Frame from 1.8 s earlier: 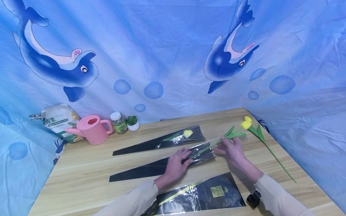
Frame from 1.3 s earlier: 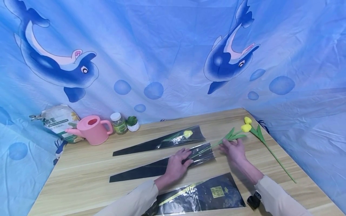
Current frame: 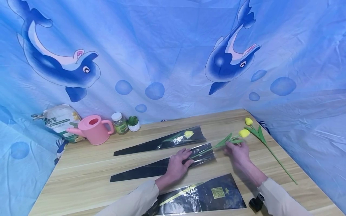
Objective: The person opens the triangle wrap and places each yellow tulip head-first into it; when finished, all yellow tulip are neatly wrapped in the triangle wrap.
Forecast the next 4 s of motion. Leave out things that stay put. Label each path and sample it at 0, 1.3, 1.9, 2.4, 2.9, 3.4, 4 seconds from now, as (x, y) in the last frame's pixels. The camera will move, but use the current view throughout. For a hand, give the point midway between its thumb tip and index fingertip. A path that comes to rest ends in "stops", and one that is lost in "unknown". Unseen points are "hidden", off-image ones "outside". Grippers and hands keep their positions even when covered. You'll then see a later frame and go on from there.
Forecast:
yellow tulip with green stem: (218, 146) (211, 150) (210, 150) (206, 153) (203, 154) stops
right hand: (227, 141) (224, 145) (223, 146) (218, 149) (217, 151) (218, 154) (227, 156)

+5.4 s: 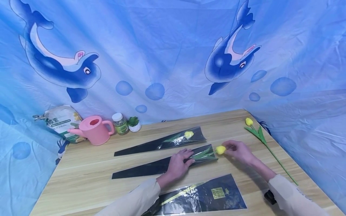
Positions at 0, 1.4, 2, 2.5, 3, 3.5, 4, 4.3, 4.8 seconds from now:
yellow tulip with green stem: (197, 157) (197, 156) (197, 156) (196, 155) (180, 158) stops
black triangular flower wrap with gold print: (182, 200) (182, 200) (182, 200) (182, 200) (182, 200) (177, 199) (177, 194) stops
left hand: (191, 157) (193, 157) (194, 156) (194, 155) (203, 171) (213, 195) (212, 188) (213, 186) (216, 187)
right hand: (222, 150) (214, 151) (210, 151) (213, 149) (230, 153) (232, 162) (234, 163) (234, 164) (237, 165)

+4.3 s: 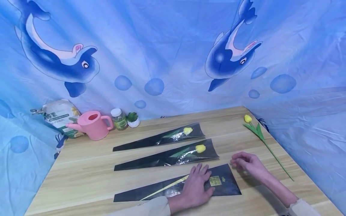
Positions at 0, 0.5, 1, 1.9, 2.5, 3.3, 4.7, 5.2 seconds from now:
left hand: (211, 182) (214, 183) (213, 181) (213, 177) (215, 179) (217, 176) stops
right hand: (233, 160) (235, 161) (236, 165) (234, 169) (228, 162) (229, 160) (264, 141) (262, 142)

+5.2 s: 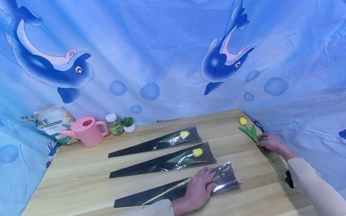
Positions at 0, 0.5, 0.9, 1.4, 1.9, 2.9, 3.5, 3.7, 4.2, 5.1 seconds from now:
yellow tulip with green stem: (257, 143) (251, 143) (248, 137) (249, 131) (250, 130) (253, 145) (252, 152) (251, 153) (250, 155) (246, 158)
right hand: (257, 144) (250, 142) (246, 137) (249, 131) (250, 129) (254, 143) (252, 150) (251, 152) stops

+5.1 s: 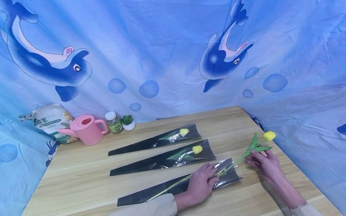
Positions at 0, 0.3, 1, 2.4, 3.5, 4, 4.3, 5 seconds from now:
yellow tulip with green stem: (246, 155) (245, 155) (239, 158) (232, 166) (226, 170) (225, 171) stops
right hand: (252, 150) (251, 152) (250, 154) (247, 160) (241, 168) (242, 171) (241, 172) (256, 163)

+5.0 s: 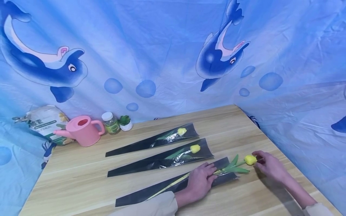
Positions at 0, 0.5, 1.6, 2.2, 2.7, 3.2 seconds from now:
right hand: (253, 161) (249, 161) (236, 166) (234, 163) (231, 162) unknown

